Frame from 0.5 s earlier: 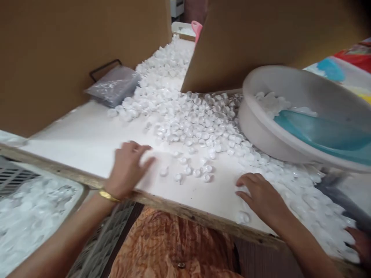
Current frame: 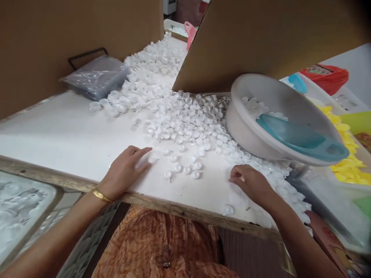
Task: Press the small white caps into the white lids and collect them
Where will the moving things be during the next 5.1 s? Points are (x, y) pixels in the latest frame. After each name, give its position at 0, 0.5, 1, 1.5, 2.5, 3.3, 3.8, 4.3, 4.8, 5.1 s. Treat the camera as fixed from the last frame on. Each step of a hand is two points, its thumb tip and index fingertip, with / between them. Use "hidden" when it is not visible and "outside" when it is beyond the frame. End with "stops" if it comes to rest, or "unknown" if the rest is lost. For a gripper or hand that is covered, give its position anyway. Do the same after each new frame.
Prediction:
white round lid: hidden (149, 163) (149, 161) (139, 161) (117, 160) (107, 162) stops
white round lid: hidden hidden hidden hidden (227, 166) (158, 164) (158, 164) (159, 165) (152, 166) hidden
left hand: (151, 161)/(153, 148) (146, 159)/(150, 159) (151, 162)/(148, 159) (155, 141)/(155, 141) (119, 139)/(114, 142) (152, 162)/(155, 163) (155, 163)/(152, 165) (156, 163)/(154, 163) (149, 164)/(147, 165) (149, 146)/(151, 145)
right hand: (233, 179)/(235, 180) (157, 167)/(155, 169) (158, 169)/(152, 166) (158, 171)/(151, 166) (228, 169)/(225, 165) (161, 163)/(158, 160) (160, 161)/(157, 159) (160, 161)/(157, 160) (153, 163)/(153, 163) (155, 162)/(152, 159)

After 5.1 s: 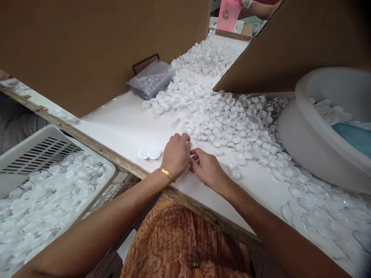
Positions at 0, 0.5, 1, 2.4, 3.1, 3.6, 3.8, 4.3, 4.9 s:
white round lid: hidden hidden hidden (196, 159) (198, 156) (186, 157) (181, 158) (168, 159) (163, 159)
left hand: (187, 144)/(188, 143) (192, 144)/(191, 145) (188, 140)/(182, 142) (181, 152)/(184, 149) (195, 143)/(195, 146) (198, 143)/(196, 143) (200, 142)/(198, 142) (179, 139)/(172, 142) (186, 144)/(183, 144)
right hand: (191, 160)/(188, 156) (196, 164)/(188, 150) (229, 164)/(222, 154) (200, 157)/(196, 155) (199, 159)/(195, 155) (199, 163)/(197, 155) (197, 162)/(195, 152) (281, 167)/(278, 167) (286, 169)/(284, 164)

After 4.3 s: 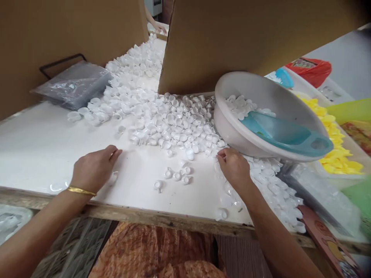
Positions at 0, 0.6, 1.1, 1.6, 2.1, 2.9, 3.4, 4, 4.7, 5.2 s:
white round lid: (112, 178) (104, 180) (97, 183) stops
white round lid: hidden (219, 155) (160, 162) (146, 167) hidden hidden (115, 169) (114, 172) stops
white round lid: hidden hidden hidden hidden hidden hidden (229, 199) (202, 176) (150, 181) (151, 186)
left hand: (121, 152)/(115, 157) (128, 157)/(128, 157) (146, 171)/(151, 162) (140, 166)/(138, 170) (139, 151)/(140, 153) (141, 152)/(141, 151) (117, 149)/(112, 151) (162, 186)/(160, 178) (147, 181)/(147, 184) (151, 185)/(151, 184)
right hand: (219, 156)/(218, 155) (222, 156)/(221, 152) (163, 161)/(162, 159) (146, 165)/(146, 161) (144, 169)/(144, 164) (148, 168)/(146, 160) (234, 208)/(225, 198) (200, 177)/(203, 179) (154, 180)/(152, 177) (156, 184)/(153, 182)

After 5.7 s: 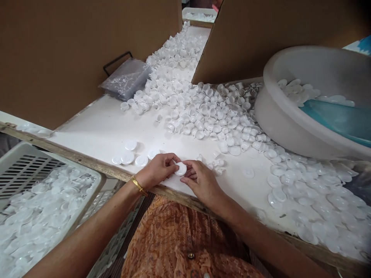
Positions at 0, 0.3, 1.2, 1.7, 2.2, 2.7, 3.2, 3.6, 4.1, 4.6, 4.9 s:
white round lid: (180, 168) (181, 168) hidden hidden (185, 163) (188, 176) (183, 178) (184, 175) (170, 170) (155, 165) (146, 162)
small white cap: hidden hidden hidden hidden (185, 159) (188, 173) hidden hidden hidden hidden hidden
left hand: (182, 168)/(182, 166) (182, 167)/(182, 166) (188, 151)/(188, 147) (199, 147)/(197, 139) (190, 168)/(191, 154) (184, 178)/(192, 167) (182, 168)/(184, 156) (184, 149)/(187, 141) (193, 158)/(199, 148) (168, 146)/(165, 142) (156, 140)/(154, 138)
right hand: (183, 178)/(182, 164) (182, 173)/(182, 168) (187, 173)/(184, 171) (190, 167)/(190, 170) (196, 168)/(190, 167) (193, 179)/(188, 165) (185, 174)/(186, 166) (188, 178)/(184, 168) (190, 180)/(185, 171) (218, 172)/(213, 163) (248, 170)/(247, 164)

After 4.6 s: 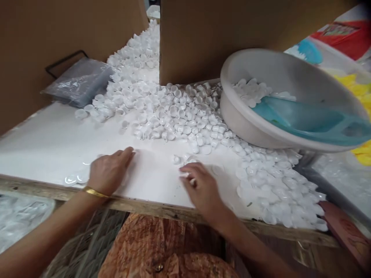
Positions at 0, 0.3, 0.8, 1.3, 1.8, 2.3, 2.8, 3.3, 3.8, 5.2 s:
white round lid: (118, 181) (108, 179) (93, 182) stops
white round lid: hidden (219, 169) (174, 170) (150, 171) (151, 170) (147, 171) (138, 170) (129, 169) (122, 168) hidden
small white cap: (176, 160) (176, 160) (161, 168) hidden hidden hidden hidden hidden hidden hidden
left hand: (135, 157)/(134, 152) (119, 153)/(118, 150) (161, 169)/(166, 162) (151, 168)/(151, 167) (153, 169)/(151, 168) (148, 170)/(149, 170) (153, 155)/(154, 155) (151, 154)/(149, 156) (121, 152)/(120, 154) (144, 163)/(146, 159)
right hand: (186, 177)/(182, 169) (218, 170)/(217, 163) (179, 171)/(173, 167) (166, 179)/(156, 169) (165, 187)/(152, 175) (163, 186)/(149, 175) (158, 188)/(150, 177) (160, 192)/(149, 176) (233, 165)/(232, 157) (165, 163)/(165, 160)

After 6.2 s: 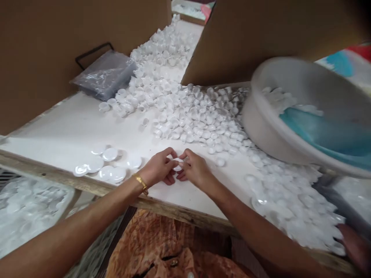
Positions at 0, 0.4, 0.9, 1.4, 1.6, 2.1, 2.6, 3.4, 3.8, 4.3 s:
white round lid: (179, 162) (162, 164) (137, 166) stops
white round lid: hidden hidden (257, 191) (175, 173) (174, 174) (174, 170) (174, 169) (142, 164) stops
white round lid: hidden hidden hidden hidden hidden hidden hidden (260, 202) (249, 188) (192, 178)
small white cap: hidden (203, 173) (186, 170) hidden hidden hidden hidden hidden hidden hidden
left hand: (180, 162)/(178, 160) (157, 159)/(157, 152) (187, 172)/(188, 168) (173, 168)/(175, 175) (175, 171)/(173, 171) (176, 169)/(173, 169) (177, 169)/(172, 168) (174, 172)/(172, 167) (200, 181)/(205, 178) (189, 174)/(185, 179)
right hand: (178, 165)/(176, 161) (252, 176)/(255, 169) (254, 189)/(258, 189) (182, 178)/(178, 179) (182, 182)/(176, 177) (186, 187)/(175, 175) (187, 187)/(175, 175) (264, 203)/(264, 197) (249, 191)/(244, 185) (194, 175)/(193, 170)

